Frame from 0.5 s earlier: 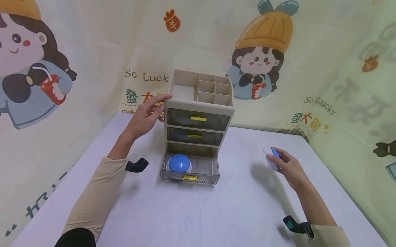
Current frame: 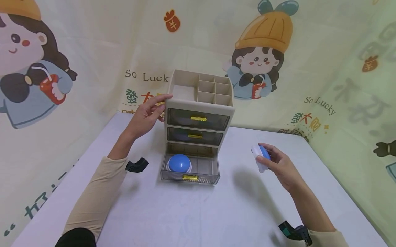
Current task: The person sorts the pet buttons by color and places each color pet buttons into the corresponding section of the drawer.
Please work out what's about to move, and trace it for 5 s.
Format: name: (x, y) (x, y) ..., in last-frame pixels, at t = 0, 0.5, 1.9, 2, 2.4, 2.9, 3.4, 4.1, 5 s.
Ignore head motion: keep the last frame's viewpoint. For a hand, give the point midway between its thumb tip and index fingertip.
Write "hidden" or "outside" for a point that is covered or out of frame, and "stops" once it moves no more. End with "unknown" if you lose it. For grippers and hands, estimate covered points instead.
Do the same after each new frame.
blue and white pet button: (261, 157) (250, 160) (223, 159) (222, 159) (216, 156) (209, 155) (204, 157) (202, 163) (204, 160)
right hand: (261, 152) (248, 157) (219, 159) (217, 158) (210, 155) (203, 156) (198, 158) (199, 160) (190, 171)

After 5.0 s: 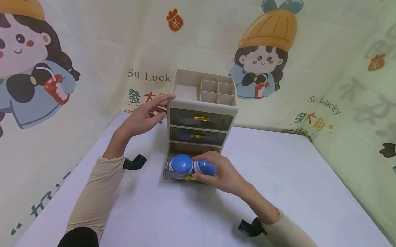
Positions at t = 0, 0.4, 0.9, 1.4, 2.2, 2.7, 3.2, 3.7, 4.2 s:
clear gray drawer with yellow handle: (193, 172) (193, 172) (193, 172) (193, 172) (194, 171) (194, 165) (195, 155) (195, 149) (195, 149)
right hand: (193, 171) (189, 182) (183, 197) (180, 199) (187, 183) (189, 175) (190, 160) (191, 153) (200, 156)

